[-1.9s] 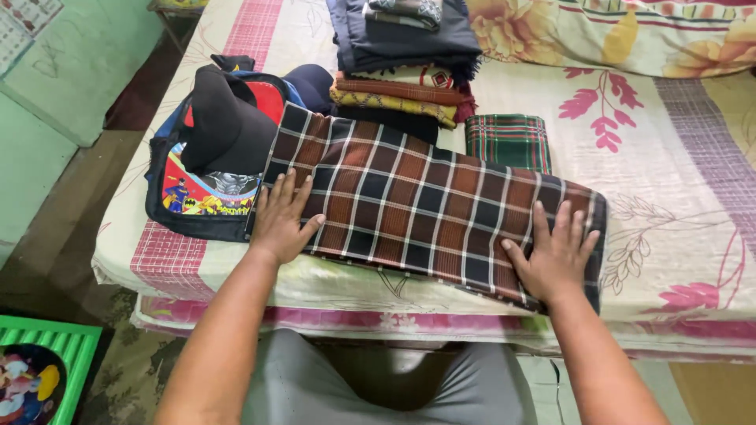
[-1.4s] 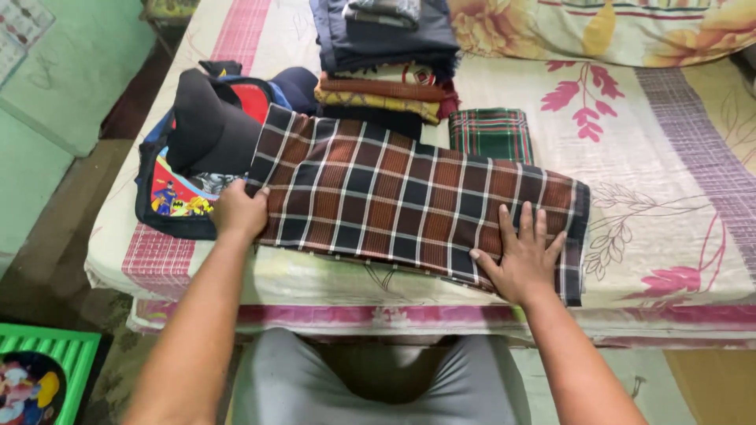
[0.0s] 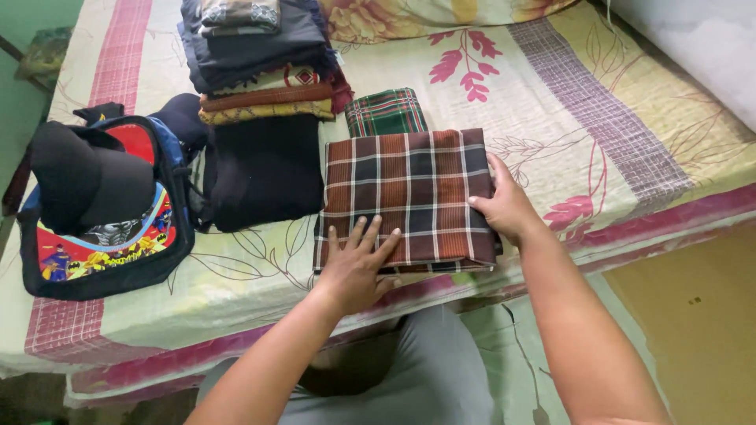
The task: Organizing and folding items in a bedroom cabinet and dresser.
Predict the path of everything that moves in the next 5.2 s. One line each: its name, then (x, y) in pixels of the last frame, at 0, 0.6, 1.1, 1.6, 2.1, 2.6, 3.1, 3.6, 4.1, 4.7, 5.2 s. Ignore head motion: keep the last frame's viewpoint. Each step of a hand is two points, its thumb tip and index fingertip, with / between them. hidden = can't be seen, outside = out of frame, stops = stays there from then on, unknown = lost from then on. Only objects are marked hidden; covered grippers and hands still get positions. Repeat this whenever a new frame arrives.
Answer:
brown plaid cloth: (408, 201) (411, 202) (406, 195) (421, 211) (413, 167) (371, 181) (373, 169) (376, 183) (372, 195) (382, 195) (382, 211)
left hand: (392, 279)/(397, 228) (376, 209)/(350, 177) (358, 157)/(355, 146) (398, 184)/(404, 165) (322, 181)/(326, 173) (299, 256)/(326, 233) (290, 173)/(308, 171) (315, 174)/(299, 157) (373, 196)/(358, 161) (332, 202)/(293, 188) (327, 202)/(298, 171)
right hand: (469, 191)/(478, 157) (434, 223)/(455, 180) (438, 214)/(458, 171) (422, 155)/(398, 80) (453, 60)/(448, 37) (487, 232)/(490, 217) (451, 150)/(444, 139) (431, 161)/(440, 151) (382, 191)/(392, 153) (415, 160)/(429, 153) (428, 191)/(438, 185)

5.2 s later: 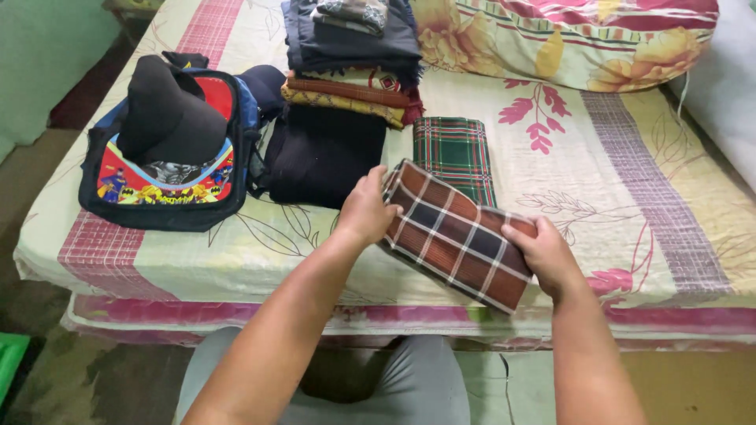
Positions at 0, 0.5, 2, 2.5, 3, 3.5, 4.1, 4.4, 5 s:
brown plaid cloth: (457, 234) (431, 242) (468, 153) (457, 149) outside outside hidden hidden hidden
left hand: (398, 208)/(380, 169) (396, 233)/(371, 239) (452, 201)/(447, 170) (446, 205)/(441, 171) (349, 68)/(331, 32) unknown
right hand: (502, 228)/(510, 225) (454, 241)/(464, 233) (454, 184)/(476, 159) (448, 185)/(469, 160) (438, 73)/(477, 34) unknown

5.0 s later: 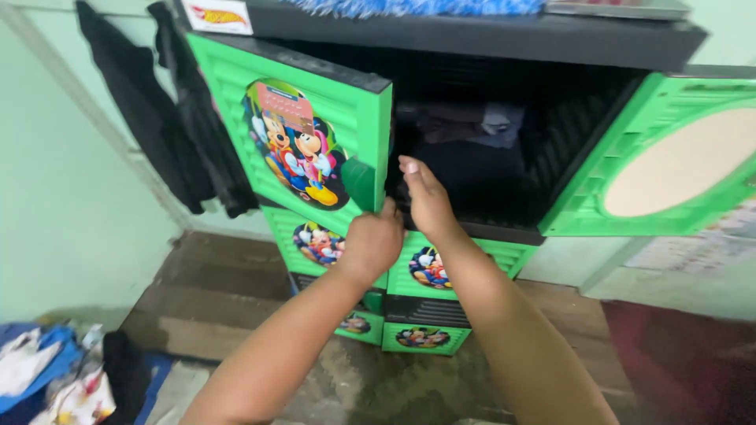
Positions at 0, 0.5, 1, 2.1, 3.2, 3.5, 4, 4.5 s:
green cabinet door with Mickey and Minnie picture: (295, 139) (186, 184) (110, 154) (280, 94) stops
dark garment with gray striped band: (467, 122) (467, 122) (467, 122) (467, 122) (472, 146) (474, 153) (472, 153) (454, 159)
left hand: (399, 229)/(392, 218) (290, 264)/(224, 228) (201, 248)/(146, 213) (402, 185)/(406, 171) (475, 108)/(474, 101) (463, 106)/(464, 102) (488, 175)/(472, 141) (440, 109)/(450, 114)
right hand: (412, 167)/(402, 160) (299, 207)/(294, 201) (321, 214)/(328, 197) (430, 178)/(440, 167) (474, 167)/(479, 165) (491, 163)/(497, 155) (496, 163)/(496, 157) (492, 163)/(511, 153)

